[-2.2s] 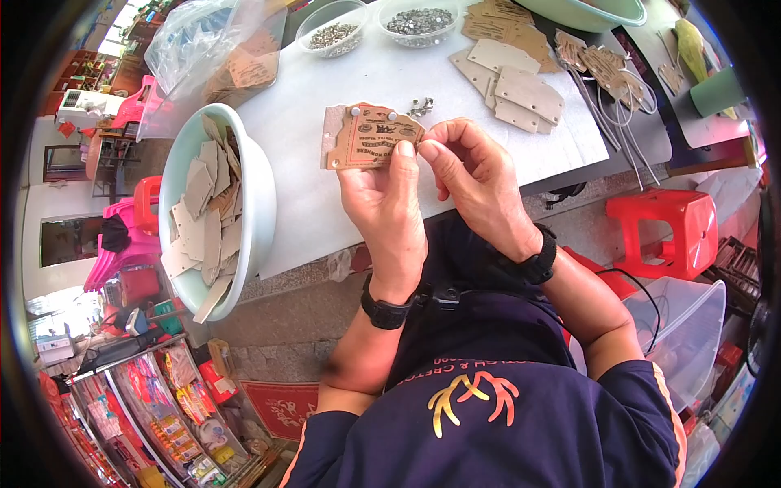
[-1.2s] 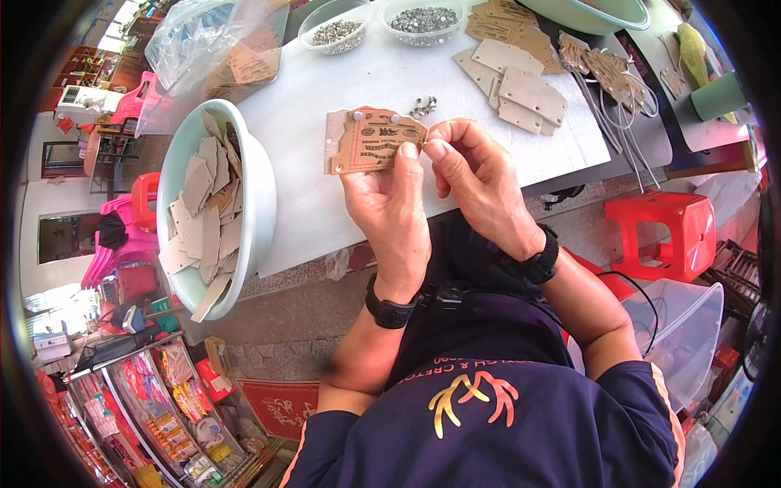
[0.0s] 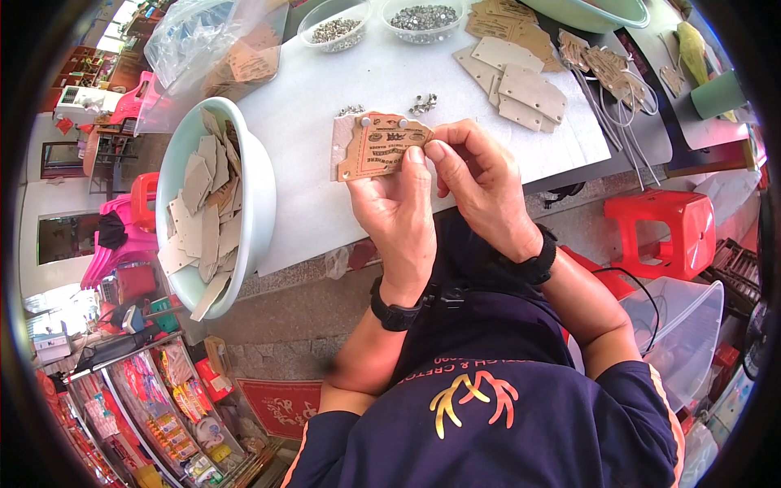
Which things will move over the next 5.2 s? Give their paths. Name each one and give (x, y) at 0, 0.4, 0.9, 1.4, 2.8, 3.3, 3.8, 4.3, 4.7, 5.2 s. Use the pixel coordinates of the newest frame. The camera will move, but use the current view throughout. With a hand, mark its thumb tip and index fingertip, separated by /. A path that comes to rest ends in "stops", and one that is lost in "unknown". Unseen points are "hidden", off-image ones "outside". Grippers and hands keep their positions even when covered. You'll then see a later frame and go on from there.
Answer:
left hand: (415, 154)/(385, 125) (415, 155)/(389, 131) (415, 154)/(408, 127) (421, 152)/(413, 130) (424, 152)/(418, 130) (429, 161)/(423, 136) (437, 163)/(430, 142) (434, 158)/(429, 142) (415, 154)/(427, 141) (425, 163)/(430, 149)
right hand: (433, 151)/(431, 144) (430, 143)/(425, 153) (432, 136)/(424, 153) (440, 140)/(430, 144) (444, 146)/(439, 143) (445, 147)/(442, 139) (455, 161)/(460, 152) (449, 156)/(455, 150) (446, 144)/(439, 143) (448, 152)/(437, 149)

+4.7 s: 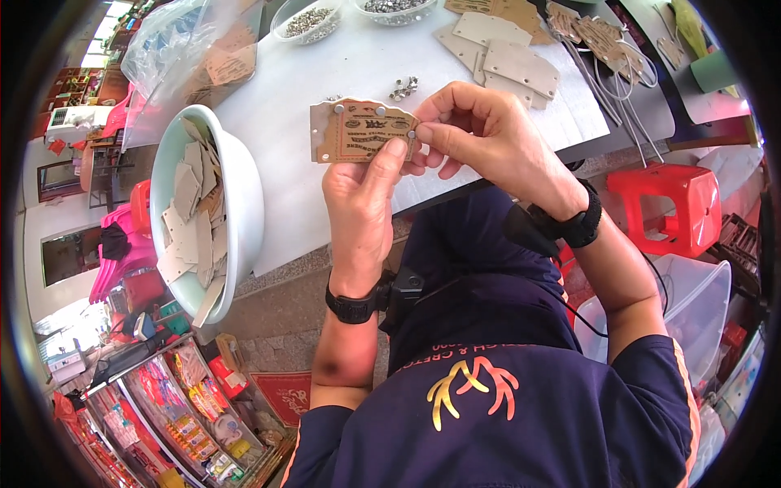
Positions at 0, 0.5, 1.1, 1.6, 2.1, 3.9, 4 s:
riveted brown printed tag with grey backing: (361, 132) (361, 136) (373, 129) (379, 109) (379, 103) (334, 162) (333, 161)
left hand: (395, 143)/(407, 128) (406, 152)/(411, 136) (421, 165)/(419, 147) (420, 152)/(428, 143) (397, 136)/(420, 131) (365, 169)/(367, 155) (364, 168)/(367, 154)
right hand: (426, 130)/(420, 128) (428, 139)/(418, 135) (428, 140)/(419, 131) (427, 125)/(419, 123) (423, 114)/(417, 111) (502, 131)/(508, 120) (498, 122)/(503, 112)

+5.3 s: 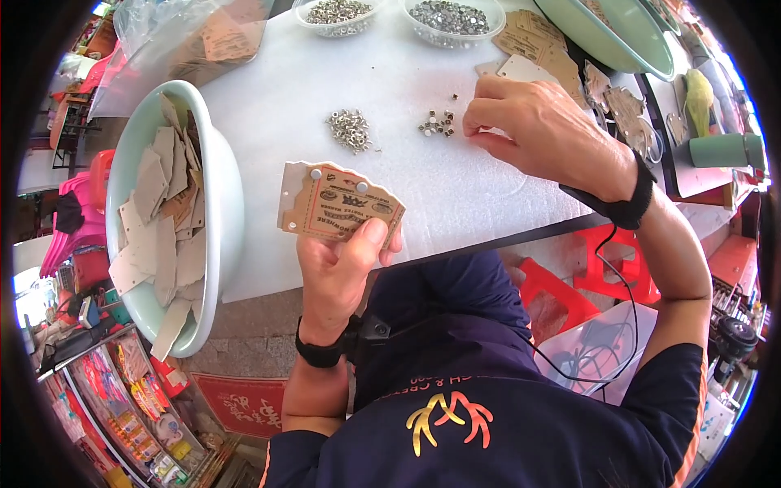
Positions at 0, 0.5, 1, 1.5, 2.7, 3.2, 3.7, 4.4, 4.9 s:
riveted brown printed tag with grey backing: (340, 205) (340, 205) (340, 205) (339, 203) (352, 196) (380, 197) (359, 190) (371, 201) (371, 204)
small silver rivet cap: hidden hidden hidden hidden (422, 178) (445, 184) (449, 201) (440, 202) (440, 204)
left hand: (375, 223)/(375, 192) (374, 225)/(373, 193) (377, 225)/(374, 194) (373, 220)/(373, 192) (400, 214)/(408, 196) (414, 222)/(429, 199) (416, 210)/(417, 187) (426, 212)/(401, 168) (421, 215)/(405, 176)
right hand: (482, 133)/(482, 126) (471, 132)/(475, 125) (498, 152)/(495, 141) (491, 150)/(494, 142) (435, 188)/(428, 183) (450, 200)/(443, 190) (455, 214)/(453, 203) (452, 213)/(449, 205) (452, 216)/(446, 210)

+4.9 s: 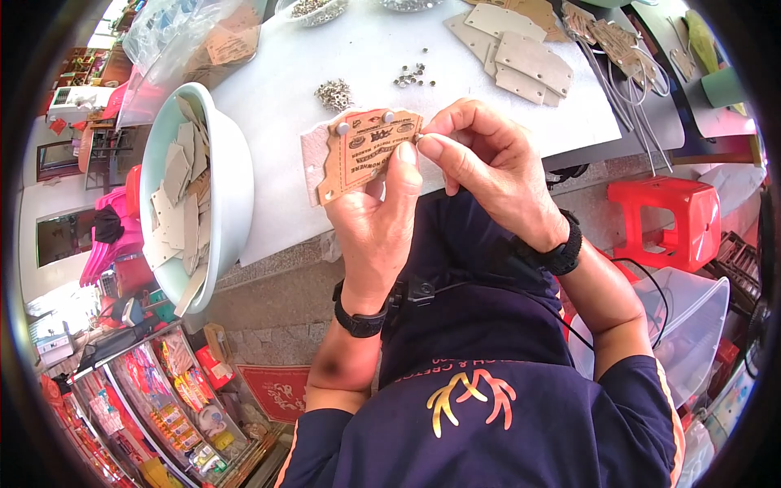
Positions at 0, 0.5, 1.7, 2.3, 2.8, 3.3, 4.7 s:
riveted brown printed tag with grey backing: (361, 152) (365, 155) (372, 164) (384, 158) (416, 108) outside outside
small silver rivet cap: (417, 138) (425, 143) (436, 149) hidden hidden hidden hidden
left hand: (404, 153)/(384, 120) (409, 154)/(391, 120) (420, 164)/(412, 134) (436, 170)/(426, 138) (410, 168)/(402, 145) (396, 147)/(398, 134) (450, 147)/(461, 119)
right hand: (430, 146)/(428, 145) (436, 148)/(433, 147) (444, 155)/(437, 140) (451, 153)/(441, 152) (501, 99)/(495, 110) unknown

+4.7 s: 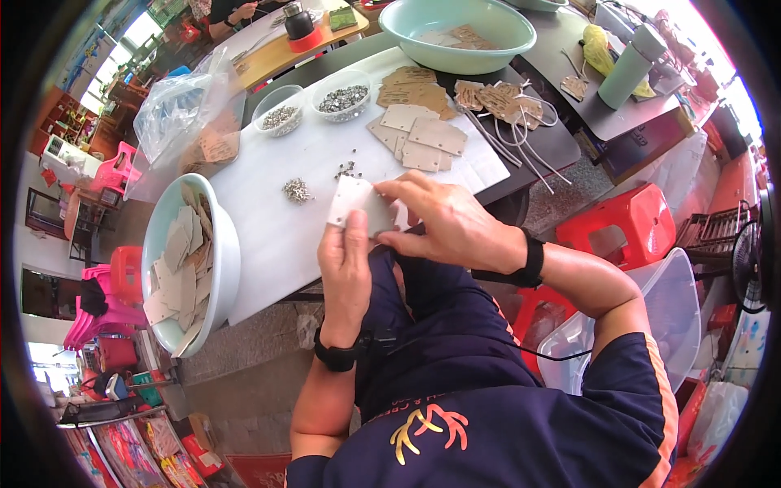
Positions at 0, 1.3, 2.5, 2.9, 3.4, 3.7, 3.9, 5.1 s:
plain grey backing card: (362, 207) (334, 214) (360, 234) (350, 235) (346, 235) (339, 236) (311, 233) (332, 236)
brown printed label: hidden (404, 86) (373, 237) (360, 232) (351, 238) (341, 239) (317, 233) (338, 234)
left hand: (359, 214)/(369, 196) (321, 213)/(338, 196) (350, 228)/(375, 206) (341, 233)/(358, 204) (352, 240)/(362, 209) (343, 242)/(354, 211) (323, 240)/(328, 206) (293, 233)/(311, 219)
right hand: (393, 235)/(386, 188) (413, 94)/(414, 81) (366, 222)/(341, 203) (375, 210)/(383, 207) (369, 219)/(382, 211) (357, 218)/(372, 203) (358, 227)/(375, 216) (366, 218)/(362, 226)

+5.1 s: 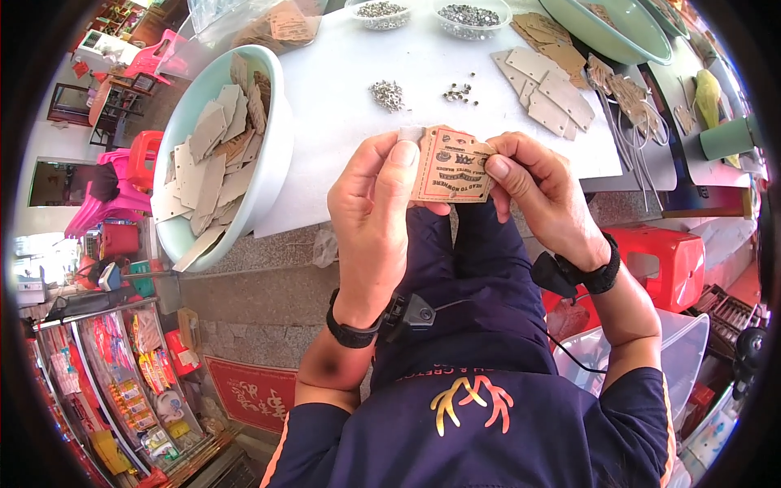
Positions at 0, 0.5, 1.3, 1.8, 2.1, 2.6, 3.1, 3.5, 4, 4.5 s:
plain grey backing card: (444, 166) (437, 166) (388, 177) (388, 178) (413, 178) (457, 188) (458, 196) (447, 186) (452, 182) (444, 166)
brown printed label: (453, 166) (448, 168) (395, 177) (396, 177) (422, 179) (467, 194) (469, 201) (458, 190) (462, 187) (453, 170)
left hand: (400, 146)/(424, 135) (410, 145)/(426, 135) (370, 167)/(378, 155) (373, 168)/(381, 154) (402, 167)/(408, 154) (451, 180)/(437, 157) (456, 186)/(442, 162) (445, 175)/(430, 155) (451, 172)/(435, 152) (436, 147)/(433, 138)
right hand: (493, 160)/(476, 166) (485, 164)/(475, 169) (427, 105)/(435, 103) (419, 104)/(426, 103) (414, 122)/(419, 126) (455, 161)/(458, 164) (461, 162)/(461, 169) (465, 164)/(453, 156) (466, 164)/(455, 155) (456, 146)/(445, 141)

